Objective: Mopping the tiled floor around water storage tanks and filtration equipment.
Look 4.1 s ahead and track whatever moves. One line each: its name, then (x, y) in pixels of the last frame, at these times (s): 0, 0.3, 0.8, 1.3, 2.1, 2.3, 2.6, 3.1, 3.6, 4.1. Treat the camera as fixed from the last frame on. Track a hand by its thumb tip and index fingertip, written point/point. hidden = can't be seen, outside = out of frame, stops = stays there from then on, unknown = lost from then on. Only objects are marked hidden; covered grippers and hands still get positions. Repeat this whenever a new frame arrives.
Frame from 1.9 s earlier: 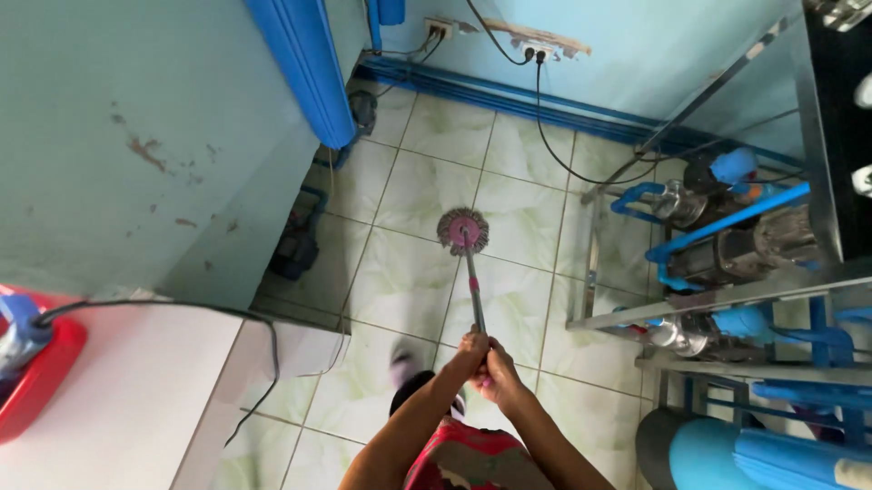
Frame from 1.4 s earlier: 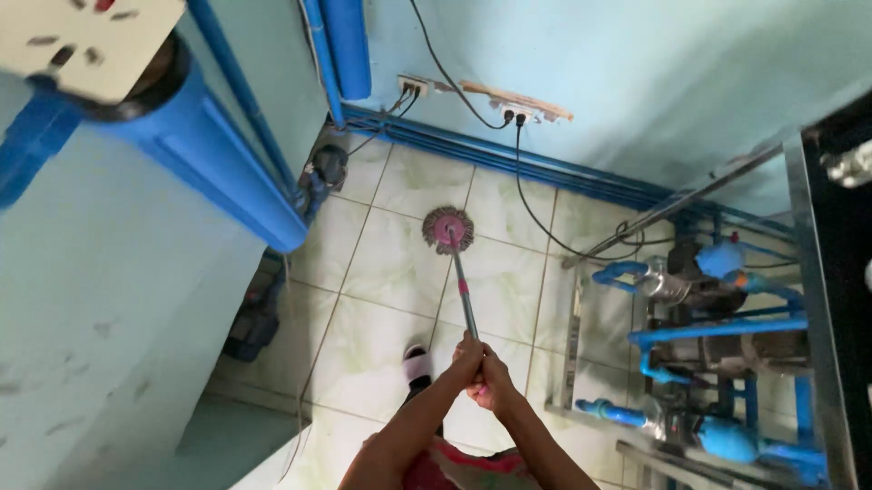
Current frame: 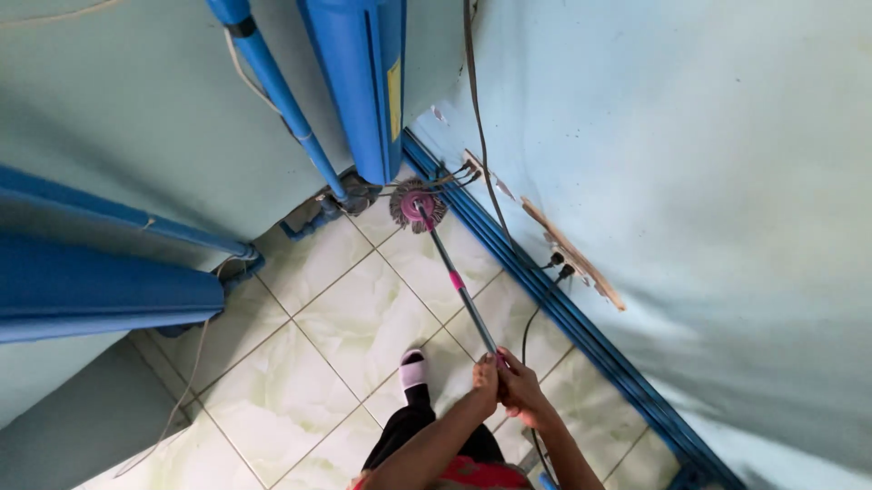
pink spin mop with metal handle: (455, 279) (453, 262) (445, 244) (449, 253) (478, 310) (449, 301) (399, 292) (378, 346) (296, 317) (341, 382)
left hand: (490, 352)/(499, 355) (488, 335)/(495, 339) (482, 313)/(488, 315) (486, 324)/(493, 329) (561, 359)/(574, 356) (529, 334)/(544, 333) (469, 325)/(487, 327) (452, 389)/(464, 389) (359, 353)/(371, 358) (437, 411)/(450, 407)
right hand: (497, 362)/(495, 350) (499, 341)/(495, 330) (492, 318)/(489, 305) (496, 328)/(492, 316) (583, 363)/(568, 349) (558, 343)/(536, 328) (490, 338)/(475, 320) (472, 409)/(455, 389) (362, 382)/(349, 361) (423, 443)/(404, 430)

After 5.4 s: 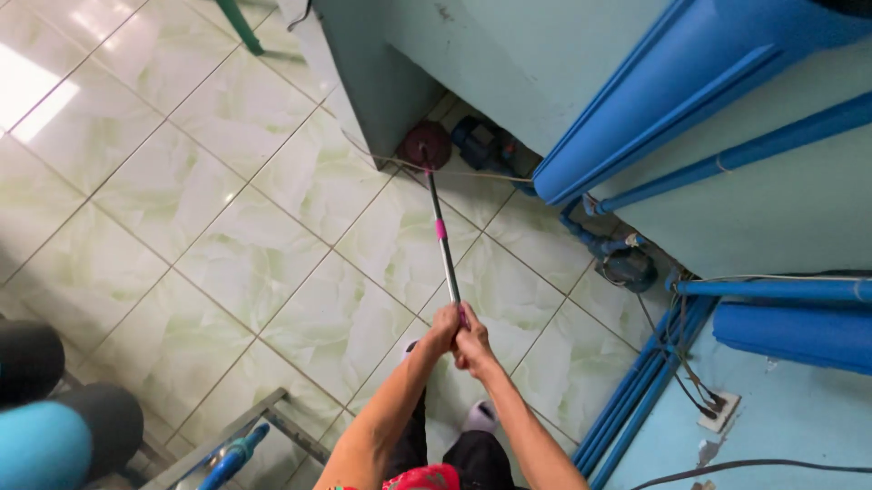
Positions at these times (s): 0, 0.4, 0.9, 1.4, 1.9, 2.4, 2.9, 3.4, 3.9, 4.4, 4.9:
pink spin mop with metal handle: (440, 229) (459, 309) (436, 325) (354, 226) (452, 363) (361, 359) (278, 345) (362, 325) (220, 217) (178, 190) (102, 108)
left hand: (463, 324)/(461, 313) (513, 388)/(528, 398) (509, 387)/(528, 405) (419, 272)/(430, 283) (555, 390)/(579, 391) (456, 363)/(481, 366) (370, 348)/(390, 346) (445, 356)/(466, 363) (307, 248)/(328, 256) (273, 218)/(299, 228) (202, 133)/(226, 141)
right hand: (459, 326)/(460, 299) (527, 414)/(521, 390) (534, 411)/(526, 393) (412, 286)/(406, 281) (580, 415)/(564, 402) (461, 397)/(448, 384) (357, 389)/(351, 372) (453, 381)/(447, 368) (272, 262)/(269, 253) (231, 223)/(230, 216) (145, 114)/(144, 113)

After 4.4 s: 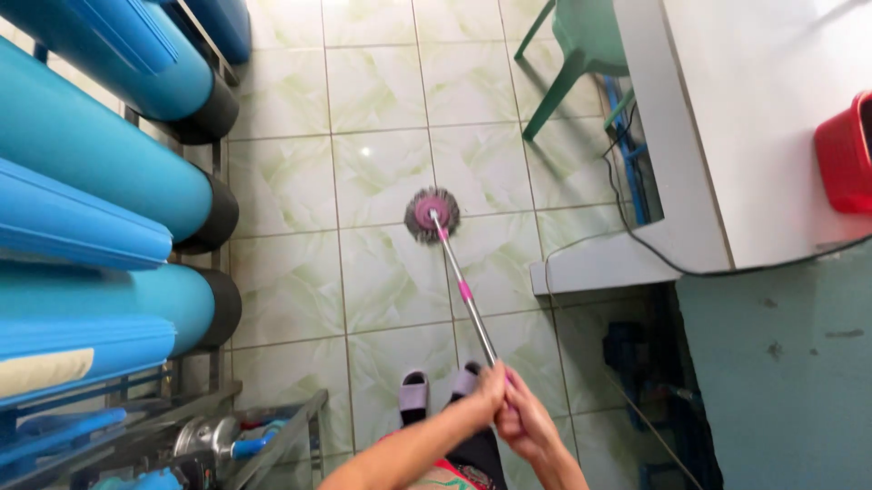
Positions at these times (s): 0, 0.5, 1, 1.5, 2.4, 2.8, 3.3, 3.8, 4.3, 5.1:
pink spin mop with metal handle: (465, 290) (466, 193) (458, 72) outside outside outside outside outside outside outside
left hand: (501, 359)/(508, 378) (503, 251)/(510, 268) (488, 131)/(497, 141) (459, 25)/(466, 33) outside outside outside outside outside outside
right hand: (507, 386)/(502, 367) (512, 254)/(506, 243) (495, 120)/(491, 113) (461, 0)/outside outside outside outside outside outside outside

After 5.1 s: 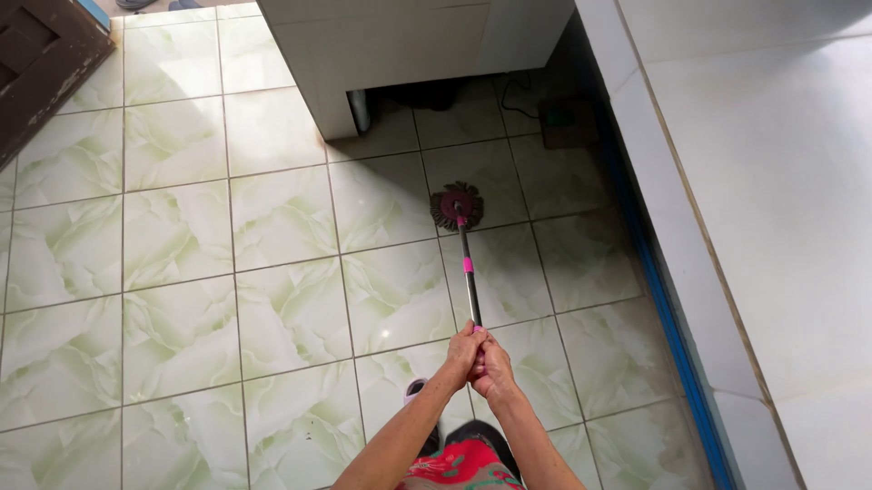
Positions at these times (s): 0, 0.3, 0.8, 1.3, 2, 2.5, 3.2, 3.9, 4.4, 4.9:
pink spin mop with metal handle: (467, 264) (462, 206) (473, 94) (454, 94) (441, 109) (519, 108) (399, 137) (523, 177) (551, 177) (596, 215)
left hand: (482, 330)/(470, 319) (477, 265)/(466, 258) (477, 139)/(473, 141) (435, 146)/(433, 147) (387, 130)/(396, 136) (477, 136)/(473, 149) (330, 135)/(342, 145) (461, 187)/(467, 190) (497, 185)/(500, 193) (539, 222)/(540, 227)
right hand: (480, 333)/(478, 332) (475, 273)/(472, 268) (476, 146)/(473, 150) (438, 151)/(431, 147) (387, 143)/(394, 142) (474, 144)/(471, 140) (325, 137)/(334, 136) (458, 184)/(458, 183) (487, 184)/(499, 193) (533, 221)/(537, 221)

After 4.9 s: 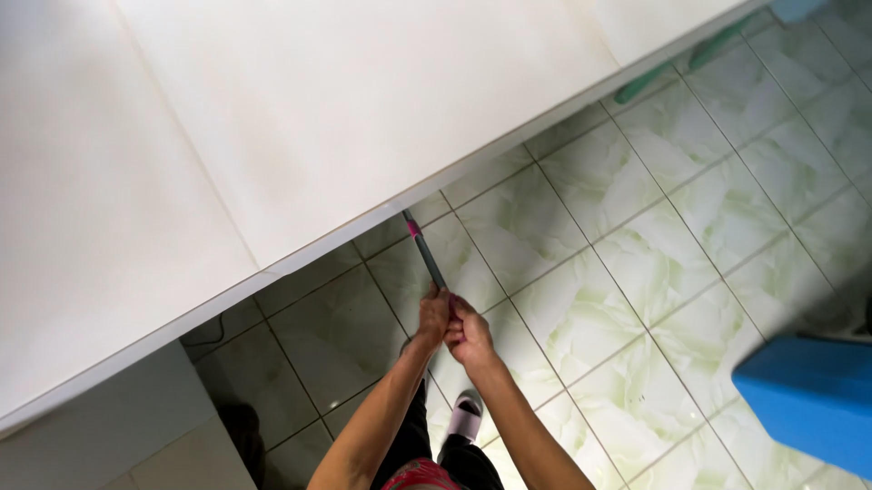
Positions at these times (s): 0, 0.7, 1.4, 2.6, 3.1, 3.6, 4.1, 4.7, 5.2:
pink spin mop with metal handle: (414, 230) (492, 212) (559, 263) (720, 313) (756, 315) (668, 436) (716, 464) (814, 454) (849, 441)
left hand: (443, 289)/(439, 282) (491, 275)/(492, 283) (525, 322)/(527, 321) (679, 362)/(665, 349) (710, 363)/(696, 357) (612, 475)/(604, 458) outside/(648, 481) (738, 487)/(732, 472) outside/(791, 484)
right hand: (455, 300)/(452, 295) (497, 289)/(496, 286) (522, 333)/(516, 337) (687, 372)/(686, 375) (728, 377)/(723, 366) outside/(614, 482) outside outside outside

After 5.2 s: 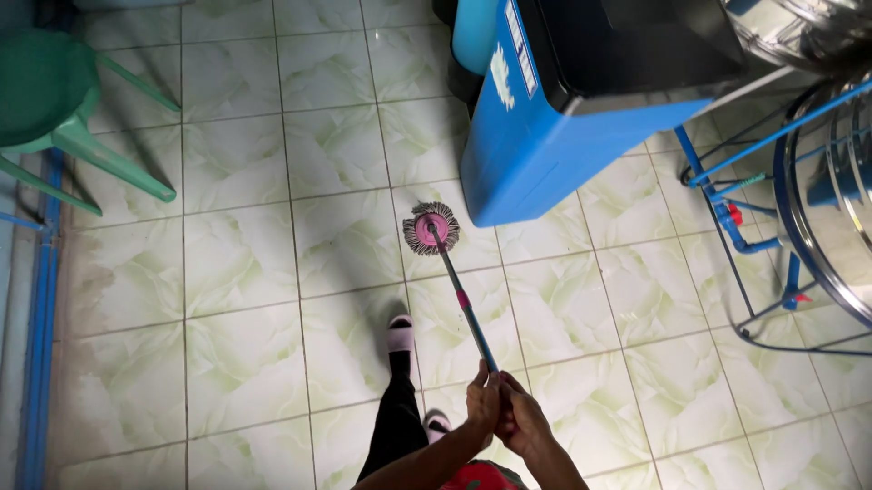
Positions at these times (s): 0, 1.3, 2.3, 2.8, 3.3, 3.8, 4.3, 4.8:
pink spin mop with metal handle: (462, 298) (414, 305) (346, 150) (351, 309) (309, 290) (235, 163) (291, 231) (413, 390)
left hand: (495, 373)/(484, 360) (454, 364)/(468, 368) (373, 209)/(379, 215) (415, 358)/(435, 369) (364, 338)/(377, 340) (275, 216)/(280, 210) (318, 303)/(319, 291) (395, 485)/(399, 454)
right hand: (504, 383)/(499, 372) (467, 379)/(462, 369) (372, 201)/(373, 203) (415, 376)/(414, 354) (369, 349)/(367, 338) (261, 220)/(260, 214) (302, 310)/(301, 302) outside/(386, 485)

